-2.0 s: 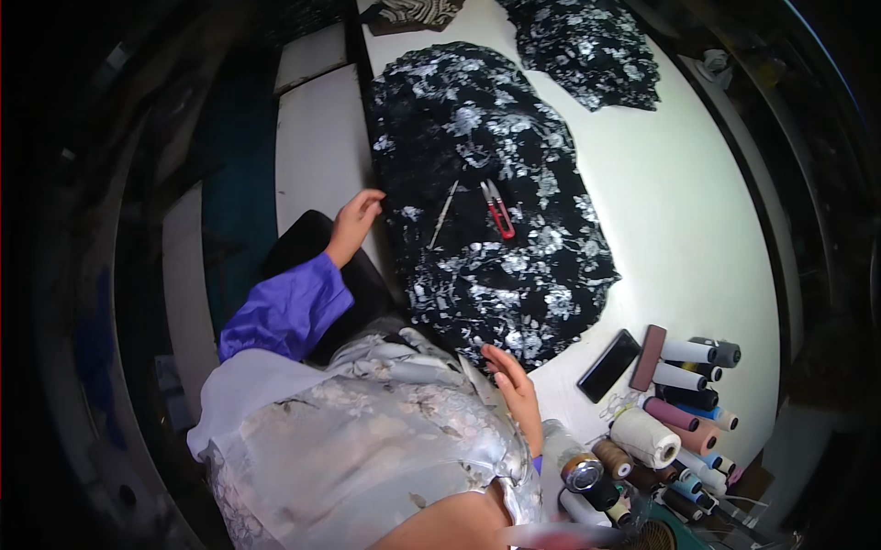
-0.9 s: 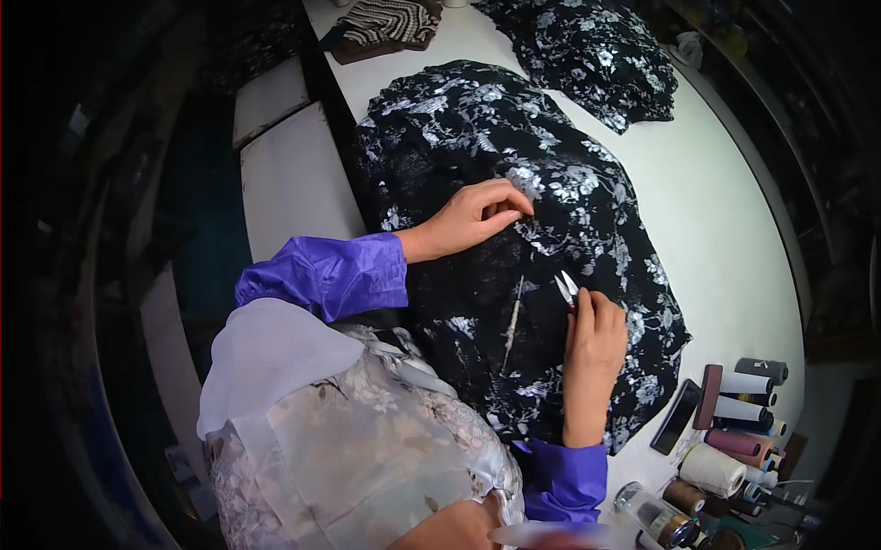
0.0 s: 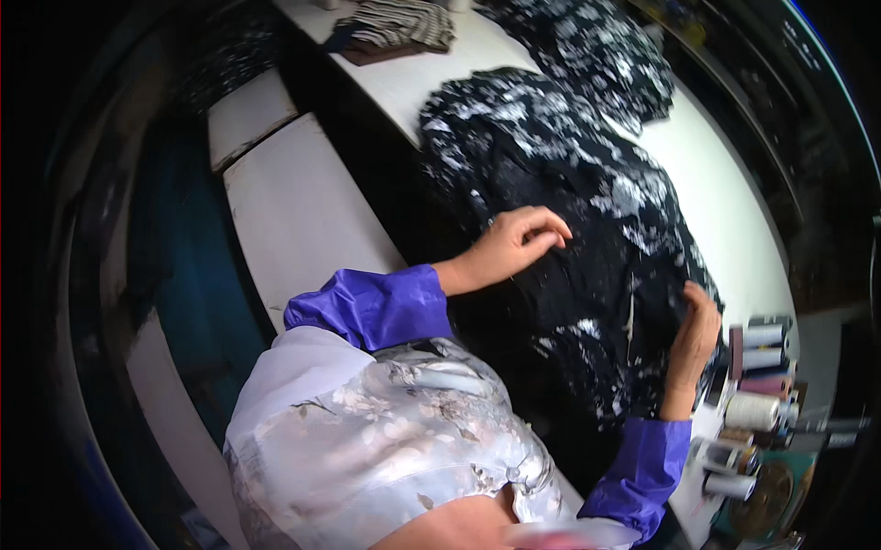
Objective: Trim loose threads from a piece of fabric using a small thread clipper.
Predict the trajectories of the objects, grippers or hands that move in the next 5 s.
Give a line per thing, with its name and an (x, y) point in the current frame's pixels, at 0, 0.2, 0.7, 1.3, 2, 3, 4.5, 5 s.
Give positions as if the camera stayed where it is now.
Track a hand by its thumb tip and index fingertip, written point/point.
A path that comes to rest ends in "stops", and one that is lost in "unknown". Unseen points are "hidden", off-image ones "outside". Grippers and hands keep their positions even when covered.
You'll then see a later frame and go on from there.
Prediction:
red thread clipper: (674, 316) (680, 331) (620, 331) (624, 347) (630, 343) (635, 344) (619, 343) (614, 338)
thin metal pick tool: (630, 319) (630, 319) (630, 319) (645, 304) (641, 306) (638, 309) (633, 312) (629, 308)
left hand: (553, 236)/(563, 235) (549, 233)/(561, 232) (591, 261)/(601, 260) (625, 291)/(636, 282) (574, 294)/(572, 295) (633, 278)/(632, 280) (621, 298)/(615, 296) (615, 301)/(610, 299)
right hand: (692, 302)/(691, 289) (689, 317)/(690, 307) (627, 326)/(640, 316) (637, 330)/(650, 303) (629, 331)/(641, 299) (635, 326)/(635, 302) (629, 338)/(637, 311) (625, 331)/(634, 305)

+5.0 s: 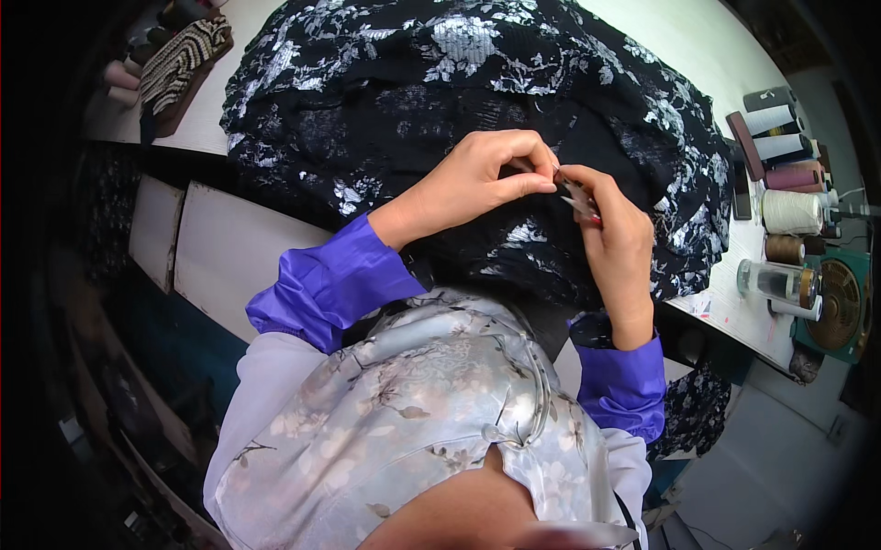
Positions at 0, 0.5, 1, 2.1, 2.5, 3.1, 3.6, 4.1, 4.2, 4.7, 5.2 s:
red thread clipper: (584, 208) (617, 218) (612, 219) (604, 206) (591, 208) (606, 228) (606, 228) (604, 231) (592, 222) (598, 223) (596, 203)
thin metal pick tool: (567, 183) (586, 188) (579, 189) (575, 181) (573, 182) (573, 195) (574, 198) (571, 200) (568, 197) (569, 196) (564, 178)
left hand: (545, 179)/(538, 180) (543, 166)/(540, 166) (543, 159)/(541, 163) (542, 138)/(542, 136) (541, 160)/(539, 162) (538, 152)/(535, 156) (532, 158)/(528, 162) (529, 168)/(523, 171) (528, 178)/(523, 180) (534, 171)/(531, 173) (470, 217)/(474, 221)
right hand: (583, 207)/(574, 173) (602, 223)/(585, 182) (597, 221)/(582, 180) (590, 209)/(577, 164) (579, 207)/(574, 170) (595, 226)/(583, 191) (590, 229)/(579, 194) (589, 232)/(577, 197) (580, 224)/(571, 190) (584, 227)/(569, 186) (583, 212)/(560, 163)

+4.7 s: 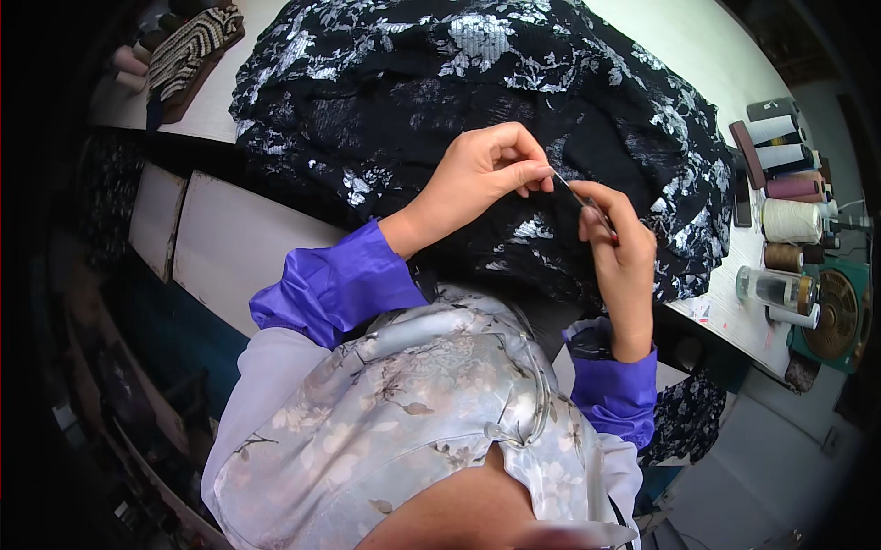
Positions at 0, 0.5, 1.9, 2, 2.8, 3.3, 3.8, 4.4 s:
red thread clipper: (604, 223) (603, 203) (721, 236) (724, 235) (594, 202) (607, 201) (623, 208) (616, 212)
thin metal pick tool: (577, 195) (573, 177) (582, 185) (582, 185) (569, 165) (585, 168) (587, 172) (588, 177)
left hand: (544, 169)/(540, 171) (480, 212)/(483, 216) (558, 146)/(559, 155) (558, 147)/(559, 156) (556, 166)/(562, 154) (550, 144)/(550, 148) (548, 132)/(549, 137) (548, 155)/(546, 159)
right hand: (590, 227)/(578, 185) (590, 212)/(569, 162) (700, 210)/(677, 192) (694, 206)/(674, 190) (598, 193)/(581, 161) (601, 201)/(584, 153) (611, 211)/(594, 168) (607, 216)/(594, 175)

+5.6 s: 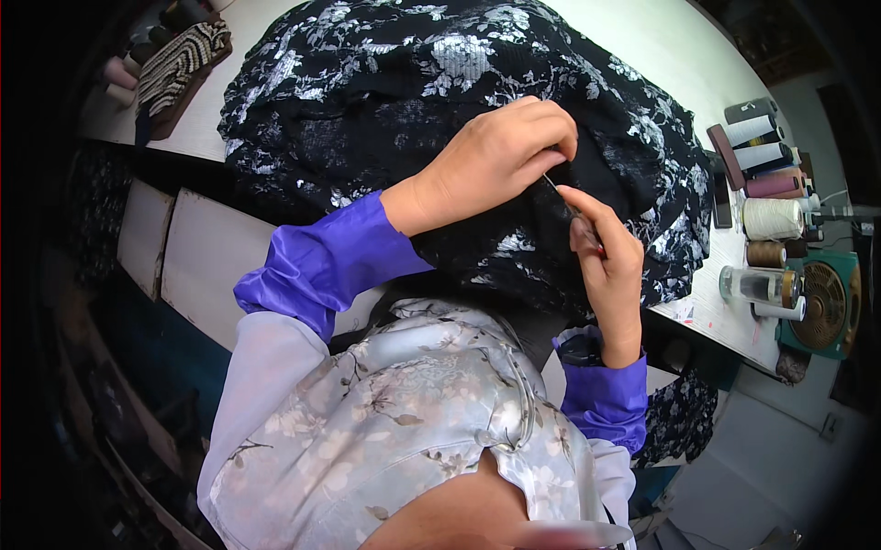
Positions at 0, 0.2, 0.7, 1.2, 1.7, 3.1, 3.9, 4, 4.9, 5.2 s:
red thread clipper: (588, 235) (605, 230) (608, 229) (612, 229) (619, 226) (613, 204) (615, 198) (617, 202) (633, 198) (597, 205)
thin metal pick tool: (564, 202) (579, 198) (581, 197) (586, 198) (593, 194) (584, 171) (584, 171) (587, 176) (596, 186) (580, 181)
left hand: (558, 157)/(561, 152) (571, 142)/(576, 145) (546, 154)/(582, 139) (564, 158)/(575, 153) (557, 157)/(583, 141) (536, 129)/(543, 114) (552, 140)/(556, 147) (556, 135)/(560, 143) (553, 142)/(550, 146) (554, 155)/(550, 158)
right hand: (577, 237)/(565, 191) (587, 235)/(576, 186) (592, 230)/(579, 182) (597, 233)/(585, 184) (602, 231)/(590, 179) (593, 206)/(581, 157) (591, 193)/(584, 161) (594, 193)/(588, 164) (608, 199)/(593, 176) (588, 204)/(582, 168)

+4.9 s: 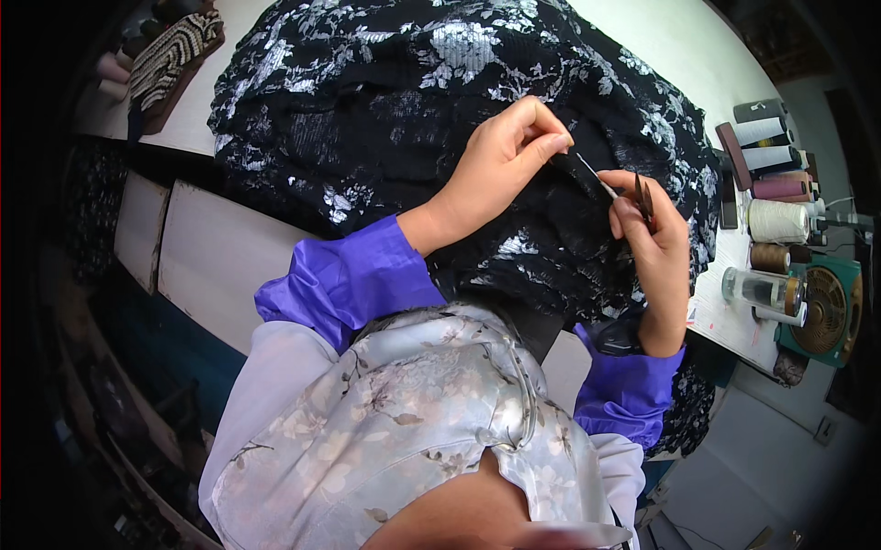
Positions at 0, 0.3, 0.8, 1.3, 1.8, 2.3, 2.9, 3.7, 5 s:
red thread clipper: (644, 202) (606, 207) (606, 214) (565, 193) (574, 194) (626, 233) (634, 239) (608, 234) (604, 225)
thin metal pick tool: (606, 187) (589, 181) (573, 172) (576, 162) (577, 166) (632, 178) (611, 201) hidden hidden
left hand: (563, 139)/(559, 142) (562, 153)/(559, 156) (556, 167)/(550, 168) (529, 181)/(522, 180) (524, 185)/(519, 185) (570, 174)/(572, 170) (570, 151)/(579, 148) (575, 148)/(581, 150) (574, 153)/(572, 154)
right hand: (618, 201)/(603, 176) (597, 205)/(591, 168) (582, 206)/(577, 183) (559, 204)/(575, 186) (558, 201)/(577, 187) (582, 209)/(605, 210) (611, 222)/(608, 190) (605, 215)/(601, 185) (609, 212)/(598, 173)

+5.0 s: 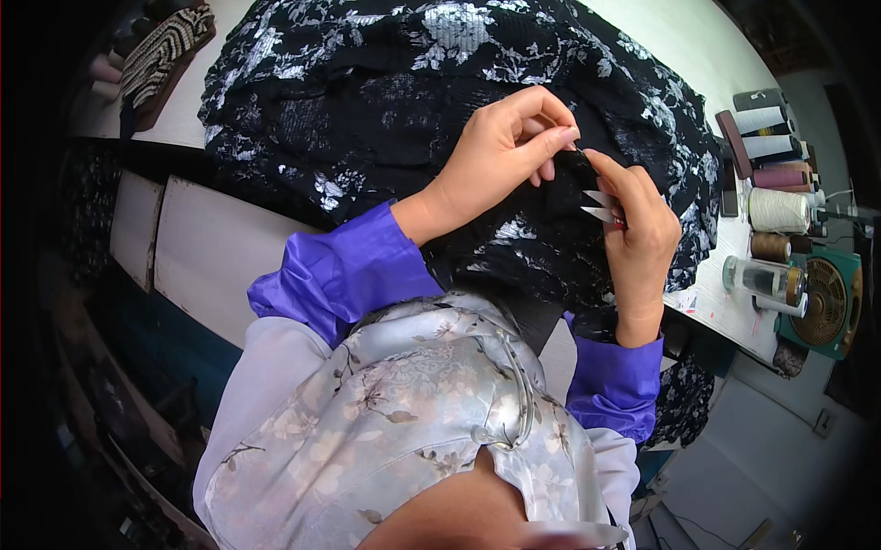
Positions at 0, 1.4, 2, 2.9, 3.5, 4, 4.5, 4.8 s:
red thread clipper: (604, 209) (600, 201) (615, 217) (512, 188) (625, 202) (662, 233) (658, 257) (626, 219)
thin metal pick tool: hidden hidden hidden (507, 159) (612, 177) (655, 211) (652, 227) (618, 190)
black floral garment: (464, 121) (466, 120) (466, 120) (475, 129) (475, 129) (475, 129) (475, 129) (482, 128)
left hand: (573, 134)/(570, 136) (571, 149)/(567, 149) (570, 139)/(572, 134) (349, 124)/(357, 99) (355, 230)/(381, 200) (127, 86)/(178, 13) (590, 176)/(611, 178) (584, 186)/(601, 175)
right hand: (609, 196)/(598, 155) (600, 190)/(598, 157) (618, 208)/(603, 160) (531, 189)/(520, 163) (585, 179)/(596, 181) (658, 229)/(661, 207) (647, 244)/(656, 226) (627, 214)/(629, 190)

